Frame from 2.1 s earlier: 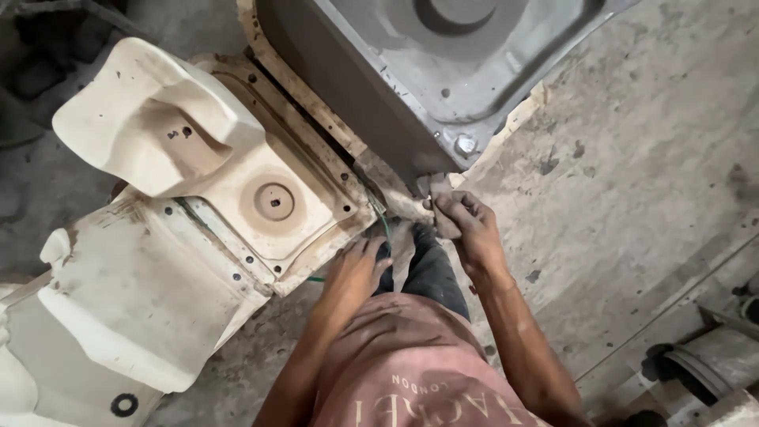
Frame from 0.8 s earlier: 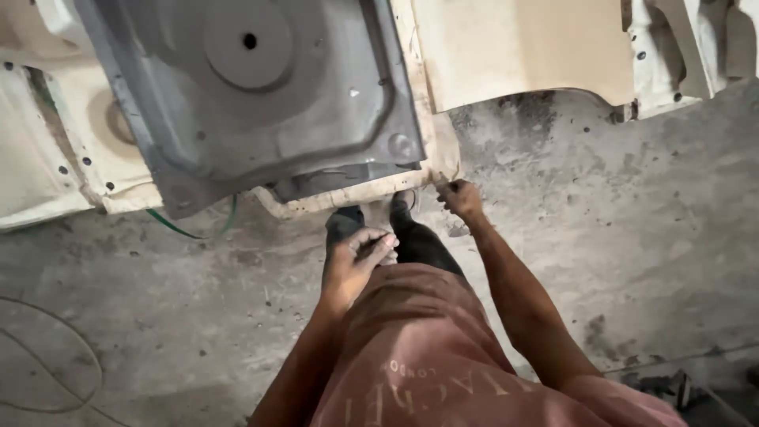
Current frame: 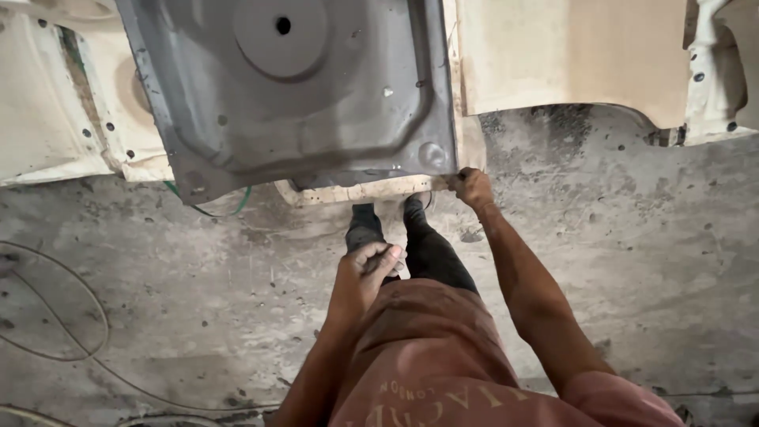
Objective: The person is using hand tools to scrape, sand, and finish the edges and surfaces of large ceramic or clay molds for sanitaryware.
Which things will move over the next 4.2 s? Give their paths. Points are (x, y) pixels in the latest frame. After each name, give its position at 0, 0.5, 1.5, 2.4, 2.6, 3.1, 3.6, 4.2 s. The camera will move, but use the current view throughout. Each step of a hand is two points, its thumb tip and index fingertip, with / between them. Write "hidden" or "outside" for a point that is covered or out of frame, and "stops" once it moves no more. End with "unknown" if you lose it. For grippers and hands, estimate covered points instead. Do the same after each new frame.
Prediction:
flat forked trimming tool: (453, 181) (453, 176) (462, 169) (486, 266) (399, 315) (207, 266) (166, 246) (244, 236)
left hand: (395, 250)/(400, 256) (394, 250)/(400, 254) (399, 253)/(405, 256) (390, 296)/(398, 271) (376, 318)/(375, 283) (132, 277)/(157, 263) (140, 263)/(166, 255) (162, 258)/(187, 253)
right hand: (449, 177)/(453, 181) (453, 171)/(455, 177) (462, 168)/(461, 164) (487, 284)/(480, 264) (404, 330)/(409, 311) (210, 284)/(220, 255) (165, 258)/(175, 233) (240, 248)/(255, 221)

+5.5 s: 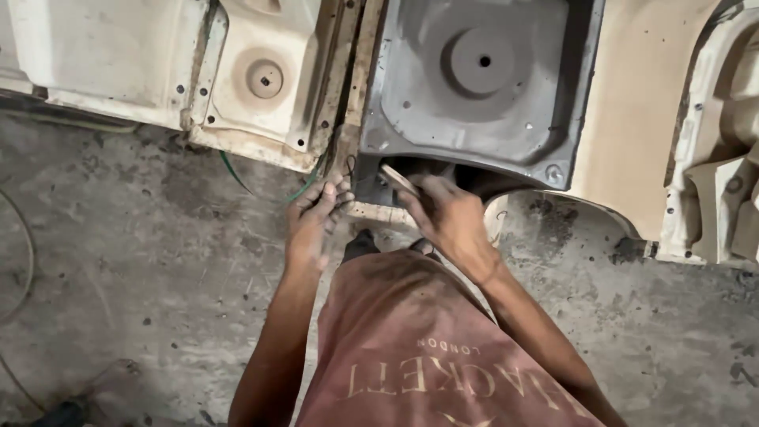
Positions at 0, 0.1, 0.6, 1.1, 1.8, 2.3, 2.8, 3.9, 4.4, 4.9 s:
flat forked trimming tool: (401, 183) (383, 176) (464, 175) (606, 224) (425, 239) (406, 175) (551, 188) (523, 136) outside outside
left hand: (332, 187)/(339, 181) (331, 189)/(340, 183) (345, 188)/(357, 186) (387, 198)/(397, 197) (383, 234)/(385, 226) (337, 189)/(349, 189) (365, 185)/(374, 186) (266, 198)/(255, 189) (294, 151)/(301, 165) (301, 127)/(310, 138)
right hand: (406, 196)/(415, 184) (391, 189)/(397, 176) (470, 189)/(478, 184) (597, 227)/(604, 229) (431, 255)/(440, 243) (410, 183)/(424, 177) (545, 193)/(563, 189) (523, 151)/(530, 114) outside outside

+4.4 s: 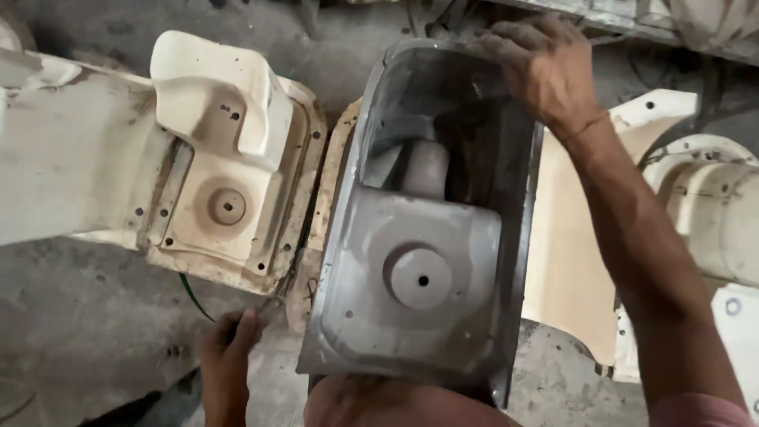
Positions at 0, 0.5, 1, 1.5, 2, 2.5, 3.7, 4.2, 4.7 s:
flat forked trimming tool: (489, 45) (490, 33) (491, 24) (507, 42) (538, 87) (536, 176) (579, 371) (578, 353) (569, 398)
left hand: (251, 311)/(260, 317) (259, 285)/(270, 292) (263, 278)/(271, 284) (264, 275)/(270, 281) (266, 269)/(271, 273) (273, 261)/(279, 265) (460, 317)/(467, 307) (495, 314)/(502, 302) (502, 354)/(507, 341)
right hand: (510, 49)/(492, 37) (491, 28)/(487, 22) (523, 42)/(513, 32) (534, 56)/(523, 52) (554, 96)/(535, 85) (546, 188)/(528, 171) (584, 378)/(591, 368) (582, 372)/(578, 352) (568, 418)/(577, 400)

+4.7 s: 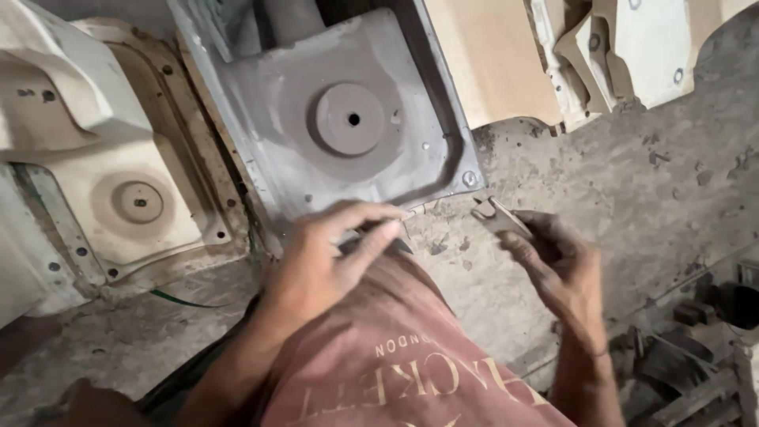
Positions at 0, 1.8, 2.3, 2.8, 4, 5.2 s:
flat forked trimming tool: (503, 222) hidden hidden outside hidden (142, 43)
right hand: (509, 240)/(511, 219) (382, 217)/(384, 191) (382, 217)/(383, 192) (386, 214)/(388, 188) (373, 215)/(372, 186) (360, 218)/(354, 184)

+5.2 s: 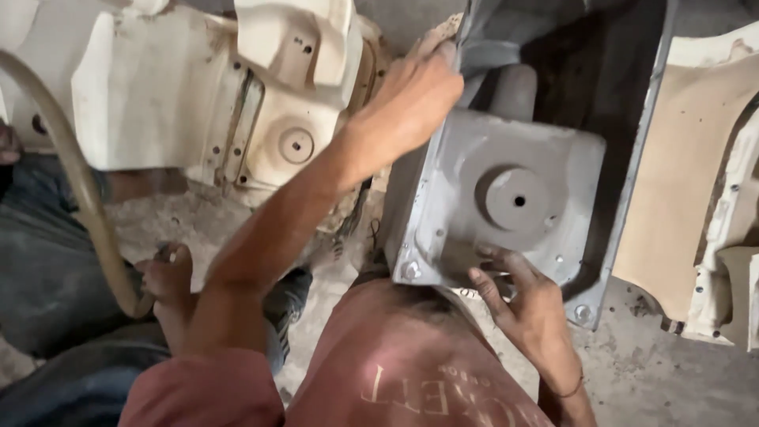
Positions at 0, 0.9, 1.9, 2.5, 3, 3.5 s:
flat forked trimming tool: (441, 43) (323, 234) (381, 204) (335, 212) outside outside
left hand: (435, 90)/(434, 87) (332, 256)/(339, 241) (380, 236)/(398, 211) (334, 224)/(347, 201) outside outside
right hand: (473, 274)/(487, 245) (467, 266)/(479, 235) (464, 263)/(477, 234) (459, 261)/(470, 230) (489, 278)/(502, 252) (495, 276)/(508, 255)

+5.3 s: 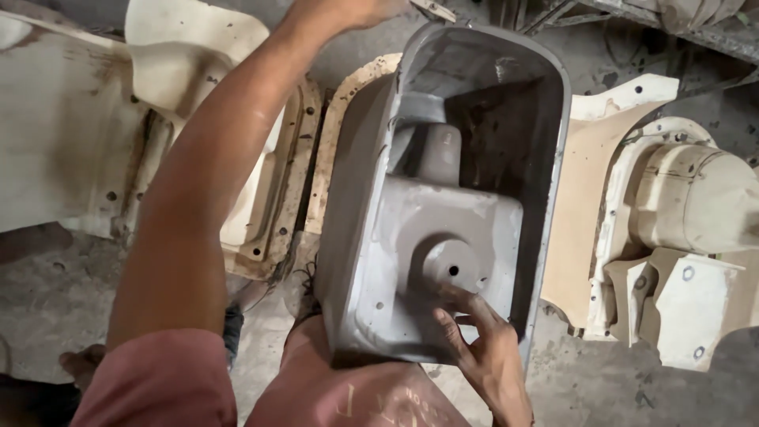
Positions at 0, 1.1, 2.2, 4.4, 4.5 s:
flat forked trimming tool: (432, 8) (372, 192) (375, 310) hidden hidden
left hand: (403, 1)/(391, 7) (365, 213)/(374, 190) (359, 359)/(352, 336) (306, 218)/(309, 209) (308, 219)/(311, 210)
right hand: (439, 315)/(448, 288) (441, 319)/(448, 285) (376, 339)/(361, 293) unknown

